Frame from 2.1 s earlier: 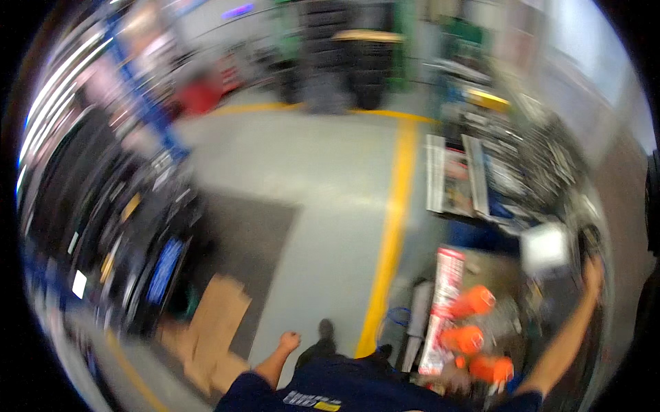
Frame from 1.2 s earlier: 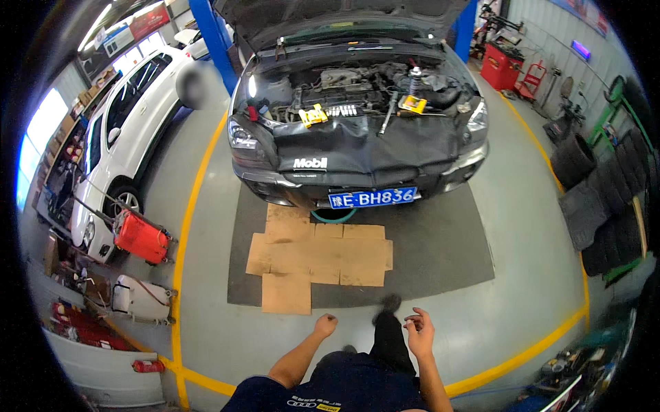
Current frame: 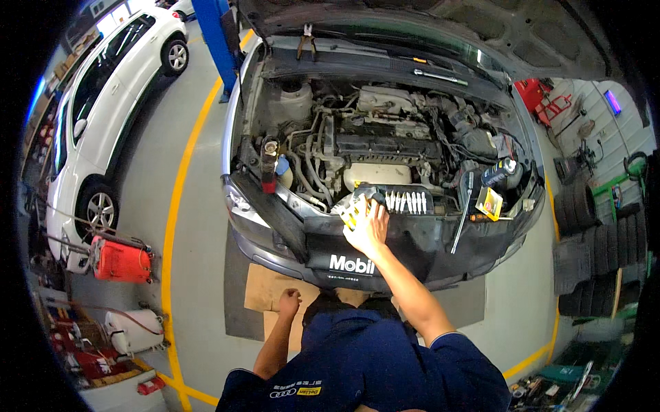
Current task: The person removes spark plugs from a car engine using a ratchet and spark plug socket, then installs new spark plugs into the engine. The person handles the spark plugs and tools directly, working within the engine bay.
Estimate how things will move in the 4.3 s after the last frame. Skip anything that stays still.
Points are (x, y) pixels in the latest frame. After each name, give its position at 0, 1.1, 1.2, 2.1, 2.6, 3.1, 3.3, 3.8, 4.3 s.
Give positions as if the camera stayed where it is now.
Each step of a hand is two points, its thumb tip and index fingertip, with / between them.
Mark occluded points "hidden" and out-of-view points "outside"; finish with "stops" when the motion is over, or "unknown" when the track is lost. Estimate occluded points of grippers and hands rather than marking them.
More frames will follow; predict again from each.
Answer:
bunch of small yellow spark plug boxes: (356, 212) (443, 264) (446, 258) (427, 187) (437, 190) (448, 270) (444, 330) outside outside
bunch of used spark plugs: (396, 202) hidden hidden (379, 196) (383, 193) (428, 252) (456, 297) outside outside
left hand: (296, 293)/(297, 291) (395, 207)/(389, 185) (393, 207)/(388, 186) (390, 208)/(385, 193) (386, 197)/(386, 188) (424, 241)/(429, 244) (458, 285)/(460, 290) outside outside
right hand: (349, 227)/(364, 197) (432, 269)/(443, 256) (435, 264)/(445, 250) (417, 190)/(423, 185) (429, 191)/(434, 186) (443, 271)/(451, 264) (440, 328)/(449, 326) outside outside

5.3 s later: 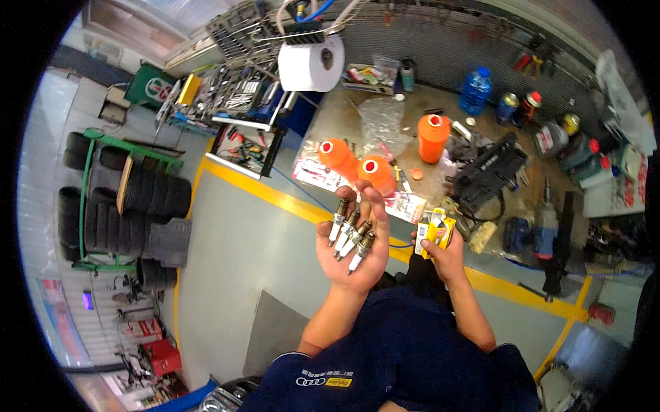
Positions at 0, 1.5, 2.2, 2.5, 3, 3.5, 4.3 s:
bunch of small yellow spark plug boxes: (434, 231) (371, 133) (370, 125) hidden hidden hidden hidden
bunch of used spark plugs: (352, 236) hidden (349, 126) hidden hidden hidden hidden
left hand: (325, 229)/(337, 197) (354, 135)/(353, 120) (326, 136)/(322, 124) (379, 194)/(382, 189) (412, 338)/(406, 336) (347, 404)/(348, 401) outside
right hand: (425, 244)/(430, 223) (356, 136)/(378, 122) (354, 230)/(373, 223) (352, 345)/(369, 349) (300, 405)/(303, 408) outside outside

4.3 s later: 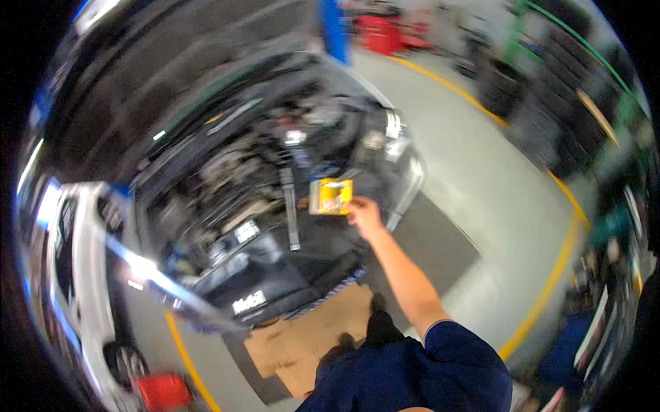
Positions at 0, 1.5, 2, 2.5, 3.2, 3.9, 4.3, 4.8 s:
spark plug socket with long extension bar: (291, 209) (291, 209) (291, 209) (288, 212) (290, 214) (257, 244) (252, 242) (237, 179)
new white spark plug: (240, 237) (240, 237) (240, 237) (240, 237) (228, 229) (216, 219) (226, 221) (219, 178)
left hand: (316, 377)/(319, 380) (346, 371)/(342, 366) (303, 342)/(305, 340) (241, 257)/(234, 249) (257, 238)/(250, 226) (214, 220)/(209, 212) (220, 222)/(223, 216) (215, 246)/(210, 242)
right hand: (346, 205)/(347, 201) outside/(435, 411) (368, 318)/(366, 321) (291, 233)/(300, 224) (296, 233)/(302, 230) (286, 271)/(292, 269) (280, 267)/(286, 265) (256, 189)/(260, 187)

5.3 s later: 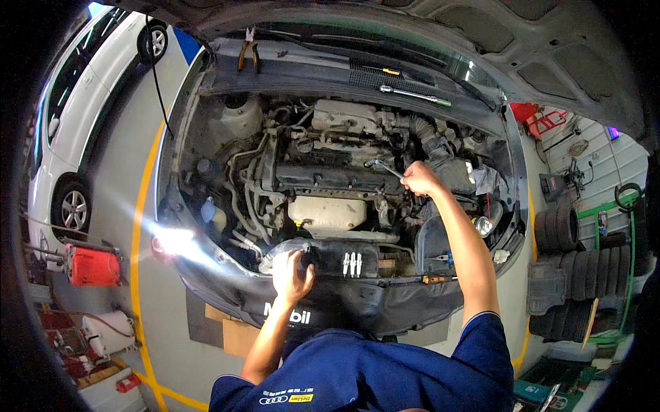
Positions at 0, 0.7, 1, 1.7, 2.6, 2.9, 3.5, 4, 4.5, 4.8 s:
spark plug socket with long extension bar: (388, 169) (375, 155) stops
right hand: (402, 180)/(408, 187) (390, 141)/(387, 144) (384, 142)/(390, 145) (378, 145)/(386, 144) stops

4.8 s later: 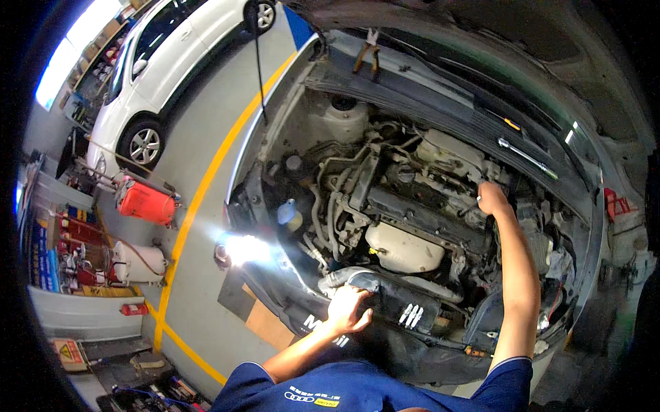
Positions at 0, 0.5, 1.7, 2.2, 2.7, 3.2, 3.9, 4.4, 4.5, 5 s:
spark plug socket with long extension bar: (470, 209) (465, 211) (482, 335) (447, 360) (439, 350) (441, 340) (470, 244) (463, 225) (464, 216) (448, 197)
new white spark plug: (404, 314) (404, 314) hidden hidden (442, 313) (437, 298) (453, 213) hidden hidden hidden
left hand: (371, 310)/(369, 293) (366, 310)/(365, 294) (412, 321)/(422, 300) (421, 326)/(428, 317) (442, 314)/(443, 305) (439, 305)/(448, 291) (386, 287)/(386, 275) (390, 300)/(389, 282) stops
right hand: (479, 195)/(484, 197) (472, 198)/(481, 201) (462, 380)/(448, 383) (430, 397)/(417, 401) (427, 395)/(416, 401) (433, 385)/(422, 391) (481, 274)/(475, 287) (480, 237)/(480, 252) (482, 226)/(486, 236) (465, 183)/(464, 182)

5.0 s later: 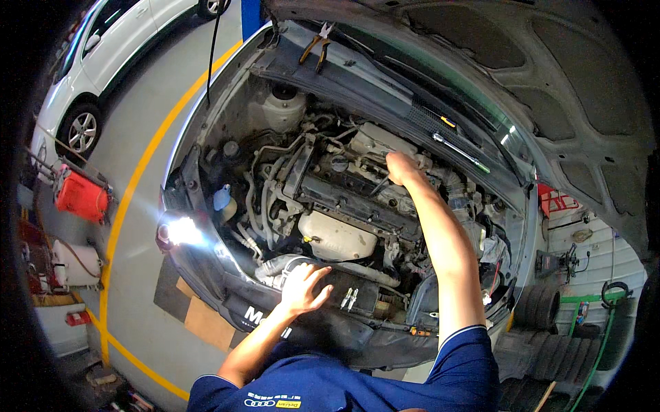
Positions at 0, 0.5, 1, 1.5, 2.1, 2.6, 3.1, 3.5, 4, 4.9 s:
right hand: (398, 174)/(397, 173) (389, 174)/(394, 173) (389, 174)/(390, 173) (386, 174)/(386, 175) (385, 176)/(388, 175) (385, 175)/(386, 174) (379, 173)/(387, 176) (380, 174)/(389, 176) (383, 179)/(392, 179) (386, 183)/(391, 182)

